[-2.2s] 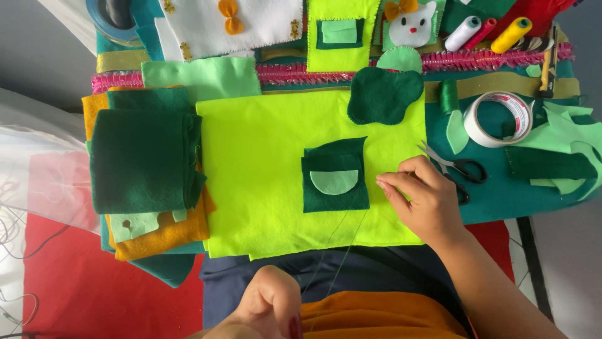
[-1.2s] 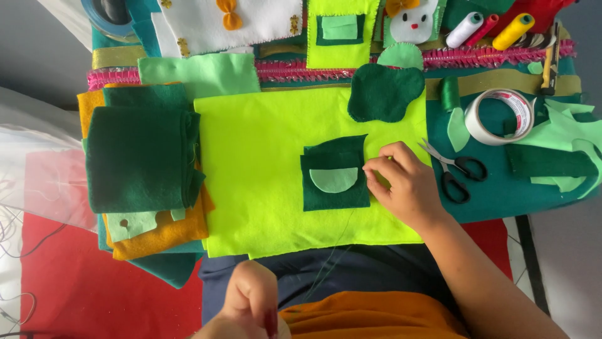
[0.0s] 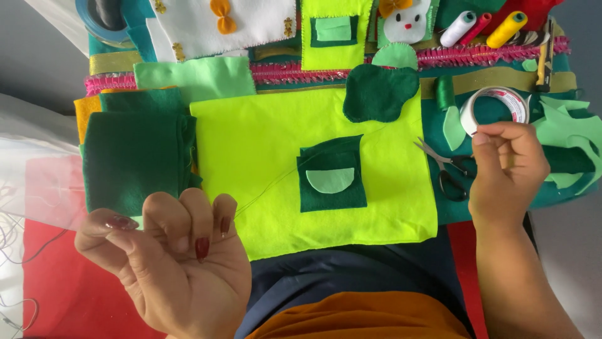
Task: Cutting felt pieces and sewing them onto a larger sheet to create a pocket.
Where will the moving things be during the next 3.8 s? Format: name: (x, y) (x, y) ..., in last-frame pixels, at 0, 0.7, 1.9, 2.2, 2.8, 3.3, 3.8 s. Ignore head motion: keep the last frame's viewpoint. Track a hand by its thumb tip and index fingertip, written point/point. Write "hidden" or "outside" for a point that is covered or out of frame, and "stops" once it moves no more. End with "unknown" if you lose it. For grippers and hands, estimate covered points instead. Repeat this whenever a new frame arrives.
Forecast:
needle with green thread: (277, 181) (300, 215) (306, 226) (308, 223) (311, 222) (308, 221) (294, 221)
left hand: (117, 229)/(137, 237) (281, 220)/(281, 221) (253, 228)/(254, 231) (243, 227)/(245, 229) (241, 227)/(244, 230) (239, 229)/(240, 231) (197, 235)/(201, 233)
right hand: (479, 134)/(481, 132) (339, 207)/(303, 196) (429, 154)/(427, 139) (447, 153)/(449, 148) (371, 179)/(371, 177) (368, 186)/(369, 190) (376, 178)/(375, 180)

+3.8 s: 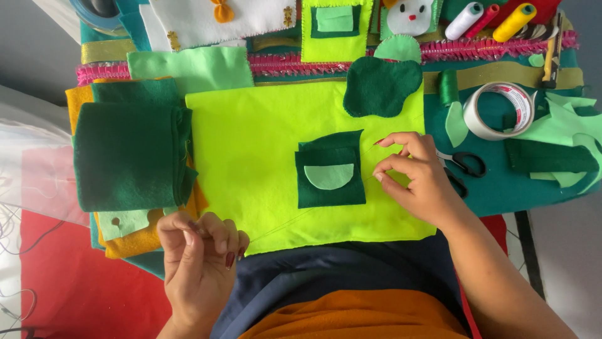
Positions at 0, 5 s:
needle with green thread: (292, 218) (252, 212)
right hand: (377, 175)/(375, 176) (334, 181)/(334, 180)

